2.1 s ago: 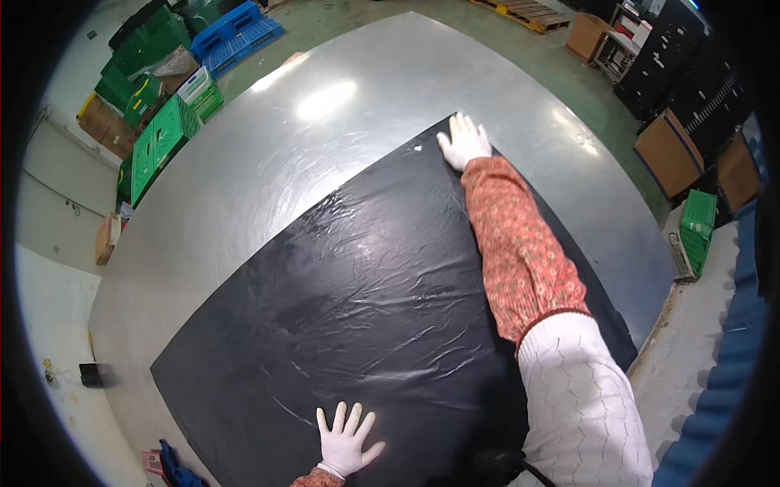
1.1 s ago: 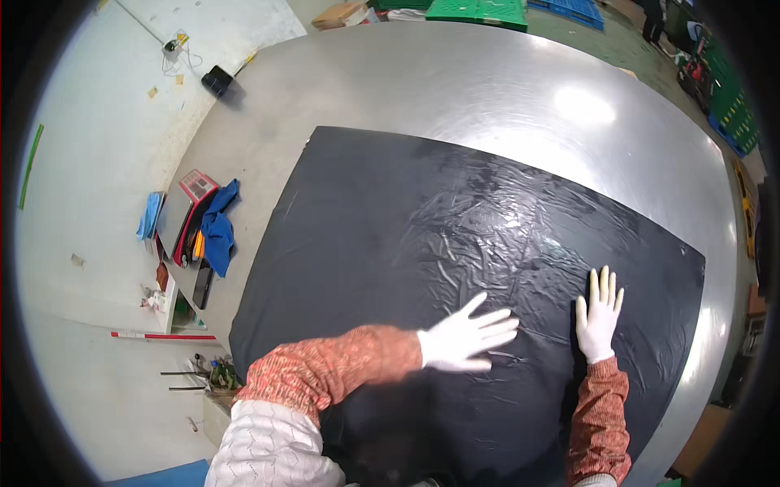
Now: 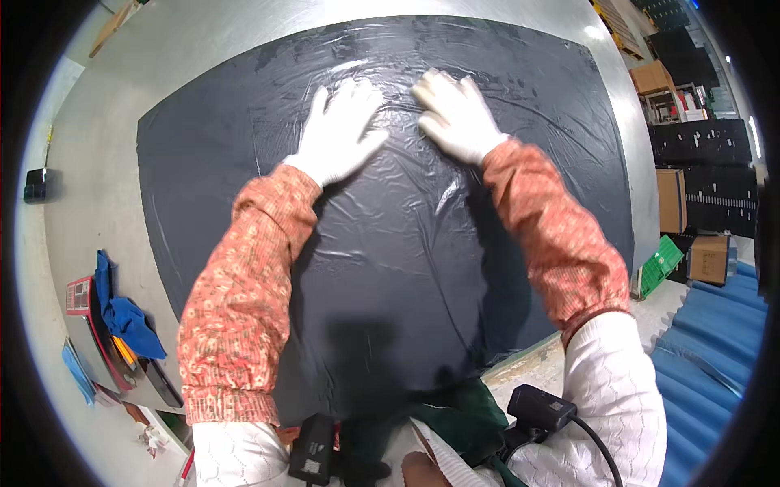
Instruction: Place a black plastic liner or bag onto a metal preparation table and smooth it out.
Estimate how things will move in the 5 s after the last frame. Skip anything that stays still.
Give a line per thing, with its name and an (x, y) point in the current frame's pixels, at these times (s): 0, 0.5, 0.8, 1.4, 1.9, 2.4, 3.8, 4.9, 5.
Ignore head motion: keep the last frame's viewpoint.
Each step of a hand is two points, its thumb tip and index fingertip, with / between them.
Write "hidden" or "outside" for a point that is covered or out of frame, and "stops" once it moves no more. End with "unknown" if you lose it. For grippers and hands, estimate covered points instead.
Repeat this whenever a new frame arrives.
left hand: (379, 135)/(376, 94) (302, 369)/(297, 335) (338, 318)/(327, 274) (357, 281)/(332, 252) (440, 325)/(431, 291) (436, 282)/(443, 246) (435, 275)/(429, 231) (411, 277)/(408, 231) (412, 277)/(409, 231)
right hand: (428, 125)/(421, 89) (400, 317)/(387, 291) (375, 323)/(362, 291) (402, 280)/(414, 242) (455, 302)/(474, 262) (604, 288)/(619, 289) (461, 225)/(463, 191) (590, 240)/(596, 219) (603, 233)/(610, 216)

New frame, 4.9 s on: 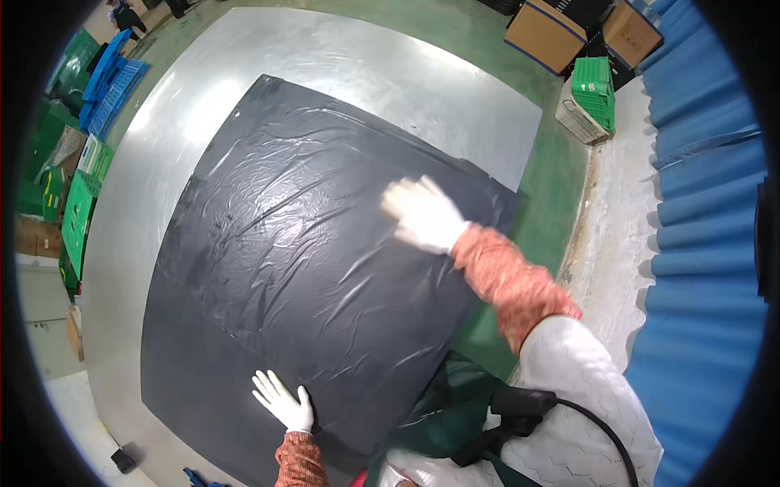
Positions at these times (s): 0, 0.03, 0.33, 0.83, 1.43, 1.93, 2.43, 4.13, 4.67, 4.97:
left hand: (301, 388)/(268, 370) (302, 388)/(268, 370) (304, 389)/(269, 371) (316, 396)/(281, 380) (324, 395)/(289, 378) (335, 403)/(301, 388) (339, 397)/(306, 383) (209, 310)/(192, 289) (209, 341)/(185, 321) (156, 370)/(143, 370)
right hand: (409, 229)/(399, 202) (423, 202)/(417, 176) (389, 230)/(376, 202) (331, 211)/(312, 187) (290, 297)/(261, 288) (246, 216)/(224, 206) (203, 173)/(190, 163) (349, 320)/(321, 314) (374, 307)/(349, 299) (378, 298)/(351, 291)

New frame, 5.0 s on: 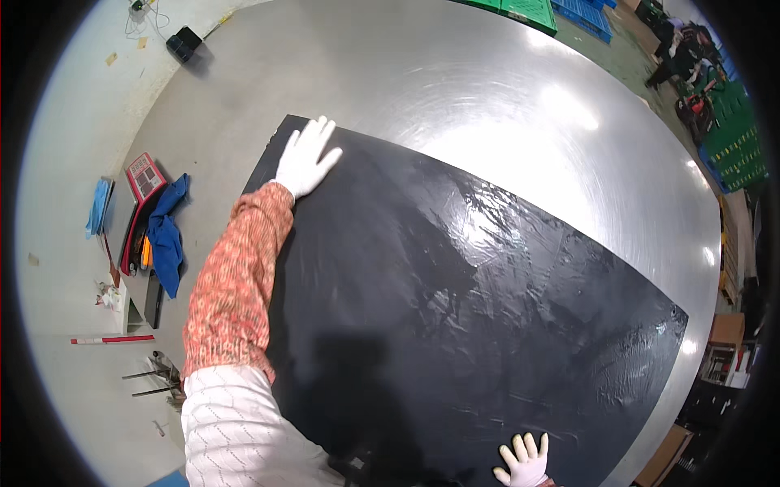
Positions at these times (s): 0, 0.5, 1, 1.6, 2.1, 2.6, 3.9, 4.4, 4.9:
black plastic sheet: (445, 310) (445, 310) (445, 310) (445, 310) (445, 310) (448, 310) (468, 308) (478, 298) (486, 298)
left hand: (336, 154)/(329, 124) (292, 148)/(268, 133) (400, 307)/(373, 261) (323, 367)/(299, 330) (221, 373)/(233, 382) (205, 381)/(205, 368) (249, 403)/(244, 393) (281, 401)/(282, 390) (280, 407)/(279, 396)
right hand: (497, 470)/(502, 448) (497, 471)/(505, 450) (517, 448)/(525, 423) (528, 435)/(534, 410) (532, 437)/(545, 419) (519, 450)/(535, 435) (520, 449)/(537, 433) (520, 450)/(538, 434) (347, 412)/(351, 391)

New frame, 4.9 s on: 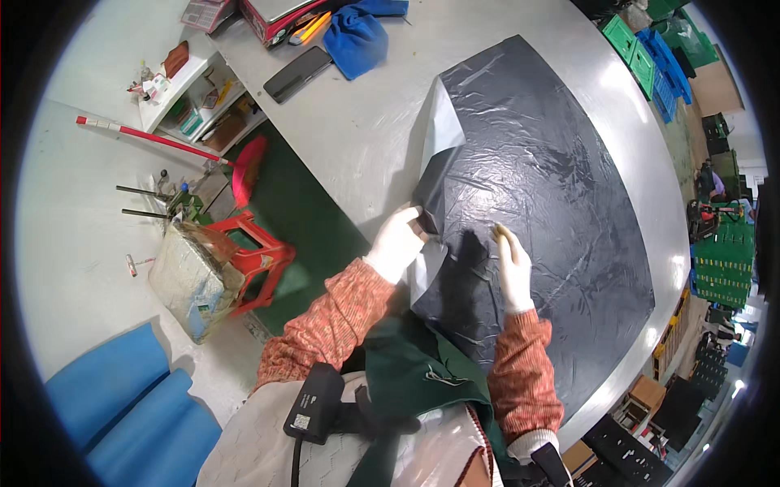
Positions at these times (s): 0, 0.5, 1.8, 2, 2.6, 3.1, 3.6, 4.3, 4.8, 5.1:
black plastic sheet: (524, 231) (542, 225) (528, 235) (527, 238) (523, 238) (512, 232) (498, 215) (478, 211) (494, 252) (494, 252)
left hand: (423, 227)/(425, 215) (447, 216)/(443, 197) (391, 194)/(379, 178) (388, 215)/(366, 179) (387, 186)/(389, 172) (401, 230)/(391, 188) (351, 211)/(337, 168) (300, 192)/(297, 193) (312, 199)/(305, 174) (316, 281)/(328, 258)
right hand: (502, 240)/(499, 228) (454, 189)/(452, 192) (472, 224)/(474, 210) (471, 236)/(472, 215) (468, 236)/(469, 215) (466, 237)/(468, 216) (465, 237)/(467, 215) (448, 245)/(453, 219) (384, 326)/(385, 304) (412, 379)/(418, 361)

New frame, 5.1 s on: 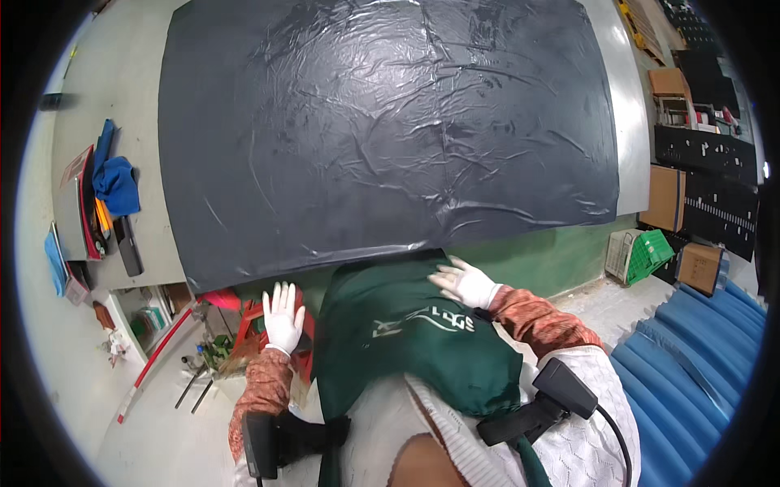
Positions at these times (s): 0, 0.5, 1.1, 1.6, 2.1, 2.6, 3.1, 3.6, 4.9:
black plastic sheet: (384, 128) (384, 128) (393, 115) (392, 110) (386, 108) stops
left hand: (301, 306)/(288, 284) (267, 269)/(268, 265) (255, 259)/(259, 254) (259, 262)/(261, 259) (271, 264)/(271, 264) (395, 227)/(401, 196) (397, 249)/(409, 222) (379, 252)/(381, 211) (453, 245)/(451, 199)
right hand: (442, 289)/(430, 272) (509, 234)/(506, 233) (520, 222)/(515, 224) (529, 216)/(524, 221) (525, 226)/(523, 233) (443, 230)/(433, 205) (428, 226)/(424, 200) (555, 250)/(574, 238) (597, 181)/(609, 179)

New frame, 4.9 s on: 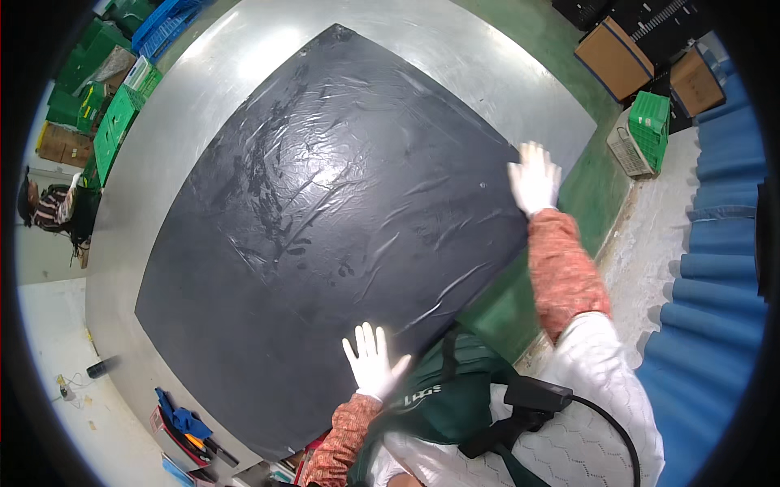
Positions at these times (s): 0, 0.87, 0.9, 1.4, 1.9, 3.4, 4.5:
left hand: (406, 359)/(376, 330) (420, 365)/(422, 344) (426, 356)/(428, 335) (427, 327)/(422, 301) (341, 340)/(309, 325) (358, 317)/(333, 299) (340, 401)/(317, 400)
right hand: (508, 173)/(522, 152) (506, 252)/(526, 229) (483, 245)/(500, 218) (532, 204)/(552, 189) (385, 189)/(385, 157) (470, 256)/(484, 227) (469, 279)/(484, 254)

